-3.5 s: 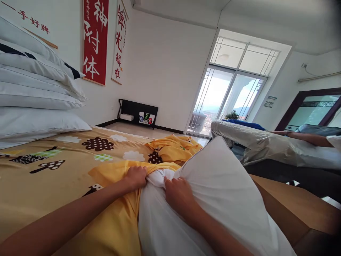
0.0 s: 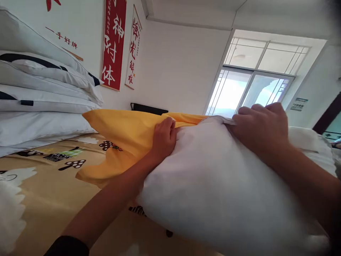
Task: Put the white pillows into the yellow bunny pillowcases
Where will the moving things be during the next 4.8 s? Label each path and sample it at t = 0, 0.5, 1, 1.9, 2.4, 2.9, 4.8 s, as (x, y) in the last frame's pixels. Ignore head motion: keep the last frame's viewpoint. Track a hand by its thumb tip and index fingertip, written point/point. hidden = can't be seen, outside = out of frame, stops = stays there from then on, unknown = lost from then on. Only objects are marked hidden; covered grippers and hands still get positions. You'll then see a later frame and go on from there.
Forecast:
white pillow with navy trim: (218, 181) (192, 207) (192, 203) (197, 190) (195, 182) (202, 184) (187, 194)
yellow bunny pillowcase: (128, 139) (120, 174) (128, 163) (129, 160) (130, 163) hidden (121, 201)
left hand: (169, 133)/(172, 134) (167, 166)/(168, 163) (171, 162)/(171, 163) (145, 176)/(147, 179) (147, 193)/(141, 192) unknown
right hand: (228, 123)/(235, 136) (179, 195)/(181, 177) (174, 170)/(172, 171) (173, 186)/(163, 177) (166, 176)/(160, 176) (165, 174)/(160, 174) (154, 206)/(151, 208)

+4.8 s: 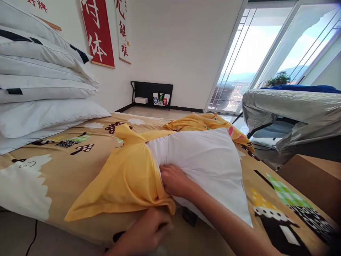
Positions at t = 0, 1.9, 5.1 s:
white pillow with navy trim: (197, 167) hidden outside
yellow bunny pillowcase: (128, 178) (177, 127) (173, 167)
left hand: (173, 225)/(165, 236) (139, 139)/(143, 126) (168, 204)/(170, 203)

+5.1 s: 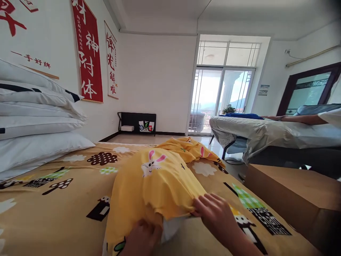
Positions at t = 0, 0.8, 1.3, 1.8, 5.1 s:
white pillow with navy trim: (169, 228) (169, 228) (169, 228) (169, 228) (151, 188)
yellow bunny pillowcase: (152, 188) (158, 192) (153, 204) (157, 155) (149, 152)
left hand: (151, 233)/(152, 232) (100, 226)/(100, 237) (95, 249)/(102, 251) (131, 130)/(131, 127) (152, 163)/(150, 169)
right hand: (194, 203)/(201, 211) (217, 229)/(222, 240) unknown

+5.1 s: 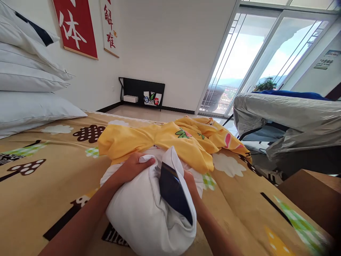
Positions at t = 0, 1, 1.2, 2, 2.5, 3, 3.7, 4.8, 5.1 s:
white pillow with navy trim: (152, 199) (153, 187) (154, 188) (152, 190) (151, 183) (146, 177) (155, 181) (181, 181) (169, 188)
yellow bunny pillowcase: (155, 142) (155, 142) (155, 142) (161, 140) (159, 138) (155, 134) (155, 138) (161, 128) (153, 138)
left hand: (157, 162)/(152, 170) (156, 158)/(146, 166) (151, 159)/(140, 166) (130, 154)/(132, 138) (130, 151)/(130, 148) (117, 145)/(114, 147) (120, 144)/(116, 146) (138, 158)/(140, 159) (132, 157)/(135, 159)
right hand: (166, 175)/(170, 186) (120, 240)/(127, 198) (111, 214)/(118, 184) (151, 195)/(142, 167) (150, 178)/(142, 156) (133, 162)/(122, 148) (160, 159)/(150, 144) (212, 167)/(203, 159) (191, 172)/(181, 159)

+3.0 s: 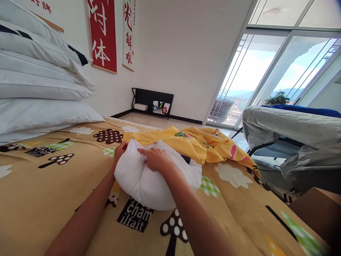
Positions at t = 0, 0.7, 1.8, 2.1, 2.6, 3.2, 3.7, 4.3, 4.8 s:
white pillow with navy trim: (155, 176) (163, 180) (186, 182) (176, 185) (164, 187) (173, 184) (181, 185) (174, 188) (171, 190)
yellow bunny pillowcase: (165, 140) (166, 143) (171, 134) (165, 142) (161, 144) (163, 145) (166, 146) (161, 147) (158, 147)
left hand: (133, 147)/(130, 148) (137, 145)/(135, 146) (151, 157)/(153, 158) (147, 155)/(150, 157) (148, 151)/(142, 155) (149, 155)/(151, 161) (153, 167)/(153, 176) (156, 165)/(160, 167) (157, 162)/(156, 166)
right hand: (146, 161)/(138, 149) (168, 162)/(161, 148) (214, 173)/(207, 166) (195, 174)/(186, 163) (151, 204)/(148, 177) (177, 163)/(177, 159) (196, 163)/(196, 163) (182, 171)/(190, 160) (165, 181)/(165, 165)

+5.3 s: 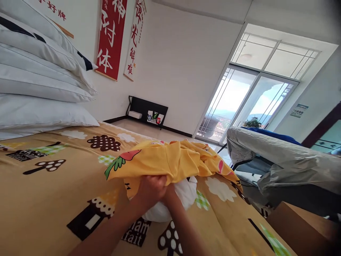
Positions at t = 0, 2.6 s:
yellow bunny pillowcase: (157, 162) (212, 180)
left hand: (163, 178)/(163, 184) (156, 179)/(160, 193)

